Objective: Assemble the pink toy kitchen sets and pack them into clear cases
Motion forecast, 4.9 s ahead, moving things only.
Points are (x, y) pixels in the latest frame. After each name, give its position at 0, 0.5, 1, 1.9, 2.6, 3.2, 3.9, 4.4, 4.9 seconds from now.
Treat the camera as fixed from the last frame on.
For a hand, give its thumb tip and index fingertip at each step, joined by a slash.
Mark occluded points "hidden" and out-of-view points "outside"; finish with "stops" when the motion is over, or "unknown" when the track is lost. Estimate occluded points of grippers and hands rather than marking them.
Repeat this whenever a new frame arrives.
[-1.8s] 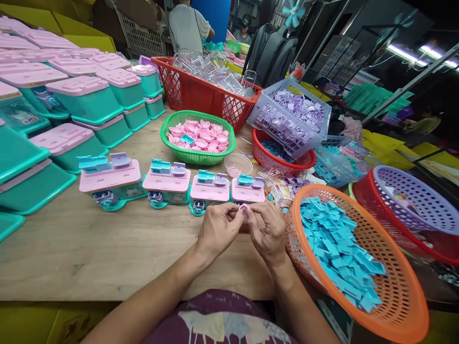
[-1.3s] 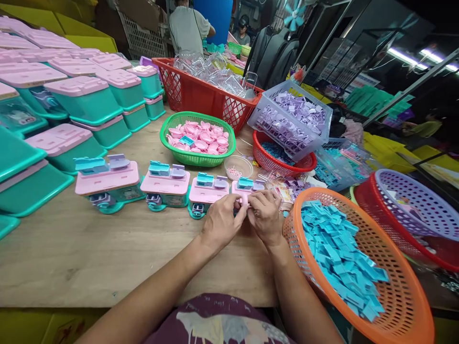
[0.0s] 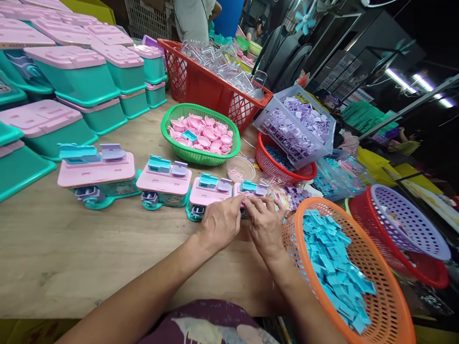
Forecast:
round pink toy plate: hidden hidden hidden hidden (237, 257) (234, 250) (231, 240) stops
left hand: (238, 206)/(244, 198) (230, 187)/(233, 184) (220, 143)/(217, 141) (220, 139)/(218, 138) (244, 253)/(235, 253) (241, 250)/(243, 240) (234, 235)/(232, 239) (233, 237)/(233, 243) (232, 236)/(232, 243)
right hand: (247, 209)/(243, 199) (254, 206)/(247, 200) (238, 176)/(234, 170) (248, 156)/(244, 159) (264, 257)/(253, 257) (241, 244)/(239, 236) (248, 239)/(244, 238) (238, 240)/(235, 236) (238, 239)/(235, 236)

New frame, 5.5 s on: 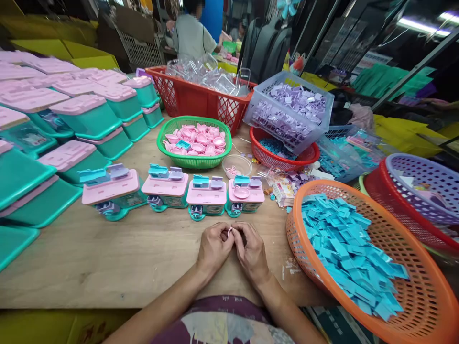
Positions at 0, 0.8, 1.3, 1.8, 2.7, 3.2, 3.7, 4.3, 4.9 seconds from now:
round pink toy plate: (230, 232) (195, 194) (196, 191) (194, 196) (202, 202) stops
left hand: (233, 231)/(234, 236) (188, 199)/(196, 186) (188, 206)/(197, 192) (187, 208)/(198, 194) (189, 142)/(194, 145) (219, 140)/(224, 135) (224, 145)/(224, 147) (225, 147)/(225, 149) (224, 152)/(222, 155)
right hand: (238, 233)/(232, 229) (202, 202)/(195, 196) (206, 204)/(193, 194) (200, 201)/(192, 195) (224, 142)/(218, 143) (215, 127)/(220, 136) (228, 171)/(228, 171) (237, 154)/(236, 156) (238, 153)/(236, 155)

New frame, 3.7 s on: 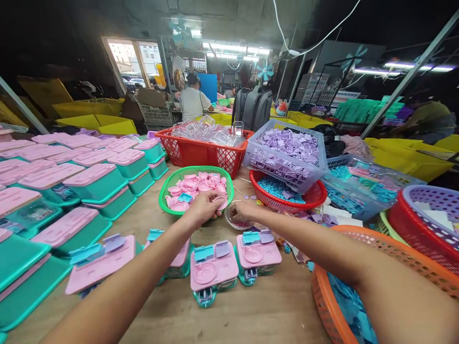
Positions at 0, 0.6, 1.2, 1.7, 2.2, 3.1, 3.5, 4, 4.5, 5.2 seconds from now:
round pink toy plate: (222, 203) (225, 204) (227, 207) (229, 204) (228, 204) (222, 203) (165, 228) (137, 273) (156, 266) (148, 275)
left hand: (226, 200)/(226, 201) (227, 201)/(228, 202) (226, 204)/(225, 208) (228, 204)/(227, 207) (228, 204)/(228, 205) (224, 204)/(222, 205) (169, 222)/(169, 229) (122, 272)/(143, 274) (139, 286)/(150, 262) (125, 302)/(144, 271)
right hand: (233, 221)/(233, 221) (241, 203)/(239, 205) (241, 204)/(239, 205) (231, 202)/(232, 205) (231, 203)/(232, 205) (217, 201)/(224, 204) (150, 245)/(165, 227) (130, 289)/(142, 280) (167, 264)/(162, 260) (157, 278)/(154, 278)

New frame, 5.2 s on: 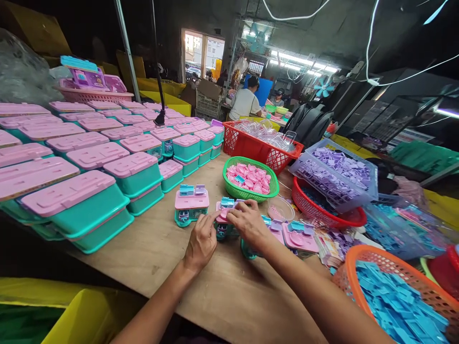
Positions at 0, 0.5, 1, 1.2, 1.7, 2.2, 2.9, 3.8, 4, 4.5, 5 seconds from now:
round pink toy plate: hidden hidden hidden hidden hidden hidden hidden (233, 257) (241, 257) (246, 259) (243, 268)
left hand: (210, 224)/(224, 211) (213, 223)/(227, 214) (216, 219)/(228, 215) (217, 221)/(227, 214) (230, 198)/(237, 196) (256, 186)/(254, 182) (264, 179)/(261, 177) (247, 252)/(242, 251) (253, 253)/(248, 253) (261, 261)/(253, 256) (251, 263)/(248, 261)
right hand: (229, 219)/(226, 219) (231, 220)/(225, 219) (232, 220)/(225, 218) (231, 223)/(223, 221) (280, 207)/(275, 208) (279, 206)/(276, 207) (281, 204)/(280, 203) (282, 197)/(288, 205) (282, 199)/(291, 207) (306, 234)/(304, 232) (262, 286)/(260, 286)

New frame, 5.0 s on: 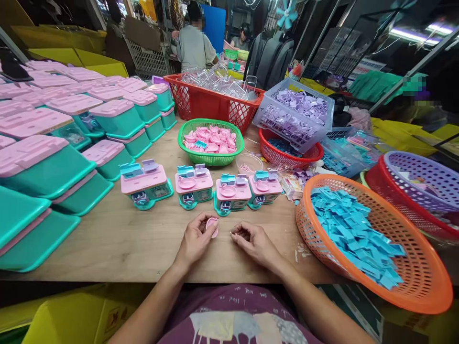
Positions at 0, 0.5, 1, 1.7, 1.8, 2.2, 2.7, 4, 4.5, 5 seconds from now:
round pink toy plate: (212, 227) (212, 227) (220, 229) (215, 226) (215, 226) (216, 226) (215, 227) (139, 183) hidden hidden
left hand: (219, 221)/(218, 219) (215, 221)/(211, 222) (221, 221)/(217, 226) (216, 225)/(215, 227) (215, 226)/(215, 228) (212, 226)/(215, 230) (211, 227)/(215, 230) (113, 177)/(128, 176) (122, 172)/(129, 171) (171, 175)/(151, 147)
right hand: (234, 235)/(233, 235) (248, 229)/(248, 234) (222, 226)/(220, 223) (218, 226)/(215, 227) (218, 228)/(215, 228) (219, 229)/(217, 232) (218, 228)/(215, 231) (137, 191)/(138, 190) (128, 192)/(130, 189) (206, 192)/(202, 166)

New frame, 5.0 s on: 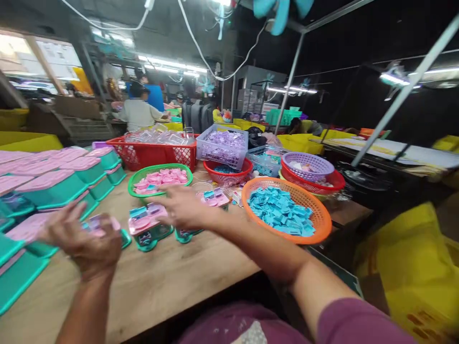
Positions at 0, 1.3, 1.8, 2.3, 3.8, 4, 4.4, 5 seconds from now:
left hand: (122, 215)/(101, 199) (223, 186)/(221, 183) (223, 178)/(219, 178) (228, 176)/(224, 177) (225, 172)/(221, 176) (231, 173)/(226, 179) (218, 175)/(217, 178) (228, 170)/(224, 167)
right hand: (155, 219)/(149, 202) (236, 177)/(233, 180) unknown

